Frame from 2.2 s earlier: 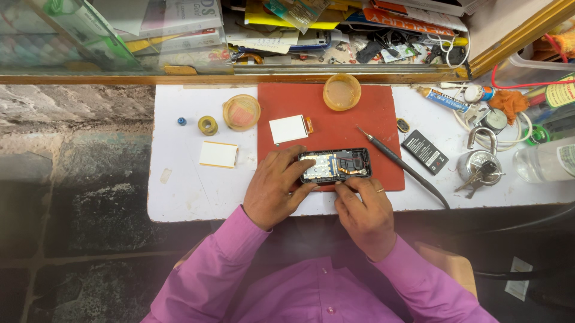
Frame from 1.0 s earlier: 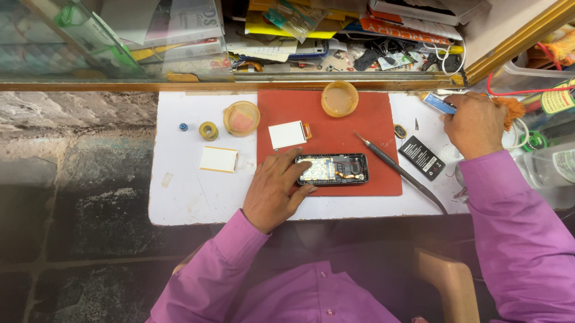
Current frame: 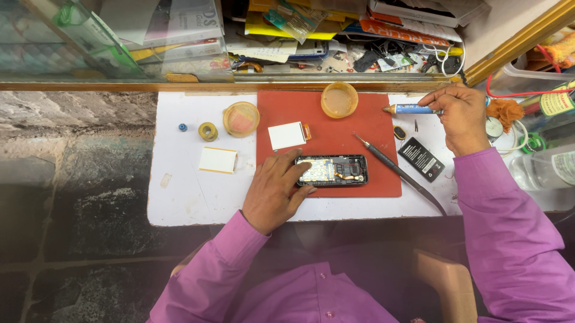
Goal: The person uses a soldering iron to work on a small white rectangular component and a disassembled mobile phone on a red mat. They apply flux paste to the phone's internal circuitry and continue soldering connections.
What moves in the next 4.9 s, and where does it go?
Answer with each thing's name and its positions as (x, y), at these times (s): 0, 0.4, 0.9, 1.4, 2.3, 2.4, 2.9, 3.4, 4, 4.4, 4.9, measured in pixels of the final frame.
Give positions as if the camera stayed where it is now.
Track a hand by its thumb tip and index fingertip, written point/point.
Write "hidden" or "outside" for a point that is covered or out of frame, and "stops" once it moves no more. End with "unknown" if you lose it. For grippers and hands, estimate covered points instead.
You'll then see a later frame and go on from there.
white LCD with orange ribbon cable: (287, 135) (287, 135) (287, 135) (287, 135) (287, 135) (287, 135) (287, 135) (287, 135) (287, 135) (290, 135) (291, 121)
blue flux paste tube: (413, 109) (412, 108) (446, 105) stops
left hand: (311, 189)/(307, 165) (311, 189)/(307, 165) (311, 189)/(307, 164) (311, 190)/(308, 165) (311, 188)/(308, 164) (311, 188)/(307, 164) (310, 189)/(308, 165) (310, 189)/(308, 165) (313, 189)/(307, 161) (297, 151)/(299, 123) (289, 126)/(290, 117)
right hand: (437, 106)/(425, 100) (430, 106)/(419, 100) (430, 119)/(426, 107) (395, 116)/(386, 108) (375, 172)/(365, 164) (360, 179)/(350, 168) (347, 176)/(335, 164) (349, 192)/(335, 177) (354, 176)/(346, 160) (402, 171)/(404, 153) (404, 133)/(393, 116)

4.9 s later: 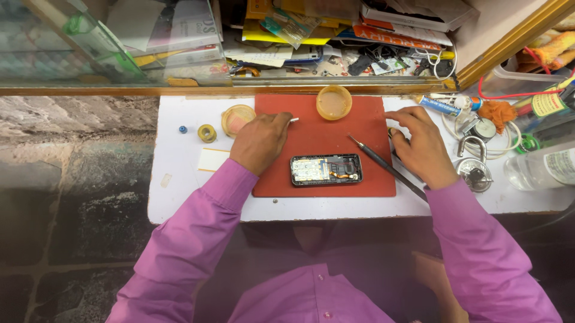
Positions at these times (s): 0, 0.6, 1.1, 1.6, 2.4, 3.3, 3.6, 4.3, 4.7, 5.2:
white LCD with orange ribbon cable: (287, 122) (277, 135) (277, 138) (277, 137) (278, 136) (274, 124) (275, 133) stops
left hand: (285, 126)/(286, 118) (273, 126)/(275, 121) (275, 129)/(277, 125) (274, 128)/(276, 124) (275, 128)/(275, 124) (275, 129)/(273, 124) (280, 144)/(281, 135) (277, 148)/(278, 131) (278, 147)/(279, 137) (277, 147)/(278, 136)
right hand: (397, 132)/(385, 116) (392, 122)/(377, 111) (326, 143)/(304, 130) (305, 136)/(286, 124) (309, 149)/(294, 138) (400, 115)/(381, 97) (392, 122)/(377, 106) (391, 126)/(373, 116) (321, 143)/(298, 128) (308, 140)/(288, 127)

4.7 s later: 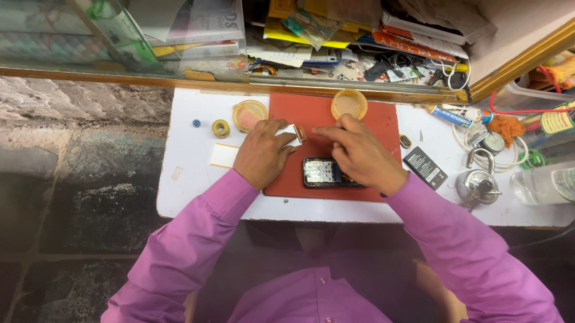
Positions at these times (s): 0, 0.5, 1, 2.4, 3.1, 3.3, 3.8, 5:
black soldering iron: (390, 165) (390, 165) (390, 165) (390, 165) (413, 151) (419, 158) (407, 171) (406, 216)
left hand: (293, 148)/(295, 138) (293, 148)/(294, 137) (292, 148)/(295, 136) (226, 173)/(219, 166) (230, 168)/(225, 163) (229, 171)/(224, 167) (225, 196)/(219, 192) (409, 216)/(414, 214)
right hand: (338, 147)/(316, 130) (325, 143)/(305, 129) (327, 149)/(305, 136) (411, 200)/(419, 189) (421, 155)/(409, 144) (422, 162)/(413, 149) (414, 176)/(406, 165) (420, 243)/(423, 228)

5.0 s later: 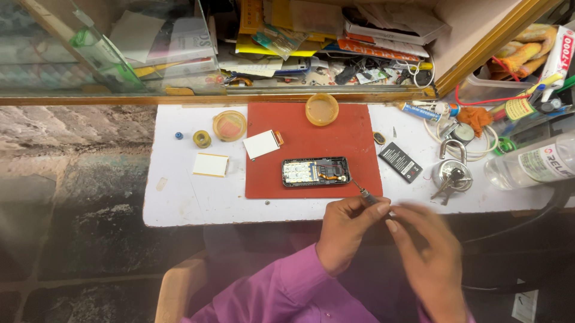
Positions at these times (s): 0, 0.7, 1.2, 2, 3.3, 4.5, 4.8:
black soldering iron: (377, 205) (400, 218) (407, 196) (380, 194) (386, 188) (380, 187) (397, 181)
small yellow solder wire spool: (201, 138) (201, 138) (202, 137) (302, 169) (313, 174) (325, 176) (261, 154)
left hand: (384, 207)/(390, 205) (329, 215)/(333, 202) (201, 147)/(208, 128) (311, 168)/(306, 156) (329, 171)/(323, 169) (340, 173)/(330, 167) (272, 152)/(267, 148)
right hand: (397, 232)/(400, 217) (440, 254)/(412, 218) (420, 202)/(414, 191) (392, 199)/(381, 186) (397, 187)/(382, 179) (393, 187)/(376, 182) (409, 181)/(394, 175)

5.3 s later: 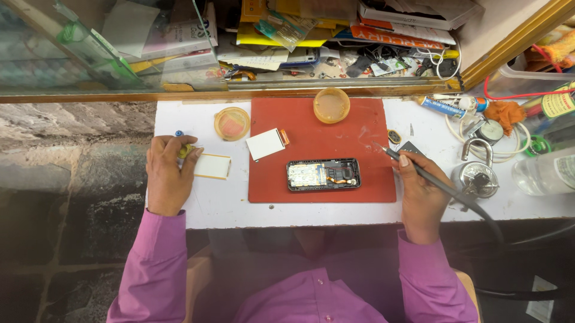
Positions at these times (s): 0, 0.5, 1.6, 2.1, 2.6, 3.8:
black soldering iron: (417, 169) (409, 155) (422, 151) (403, 179) (421, 183) (398, 162)
left hand: (200, 151)/(192, 142) (199, 150)/(192, 137) (196, 151)/(185, 137) (192, 148)/(182, 135) (241, 180)/(236, 164) (311, 195)/(308, 168)
right hand: (403, 160)/(404, 153) (391, 142)/(394, 134) (408, 141)/(410, 133) (385, 167)/(389, 157) (438, 178)/(423, 176) (378, 148)/(388, 135)

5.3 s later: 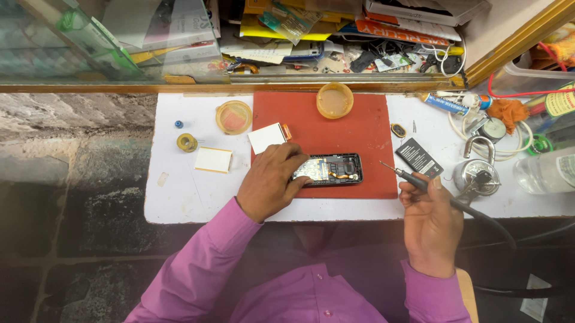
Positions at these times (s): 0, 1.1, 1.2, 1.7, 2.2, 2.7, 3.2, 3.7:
disassembled black mobile phone: (326, 170) (326, 169) (326, 169) (326, 169) (326, 169) (329, 159) (350, 157) (336, 168)
white LCD with orange ribbon cable: (268, 137) (270, 139) (270, 137) (298, 168) (302, 171) (307, 164) (326, 172) (309, 175)
black soldering iron: (420, 185) (443, 199) (444, 199) (440, 198) (427, 197) (414, 187) (394, 174) (374, 181)
left hand: (310, 181)/(308, 157) (274, 151)/(271, 122) (272, 150)/(271, 123) (298, 184)/(303, 162) (305, 189)/(312, 163) (315, 181)/(307, 146) (341, 186)/(321, 151) (316, 177)/(319, 155)
right hand: (439, 182)/(420, 175) (458, 202)/(444, 189) (457, 202)/(443, 189) (453, 202)/(440, 187) (443, 204)/(430, 186) (383, 189)/(410, 169) (343, 171)/(392, 148) (332, 183)/(369, 160)

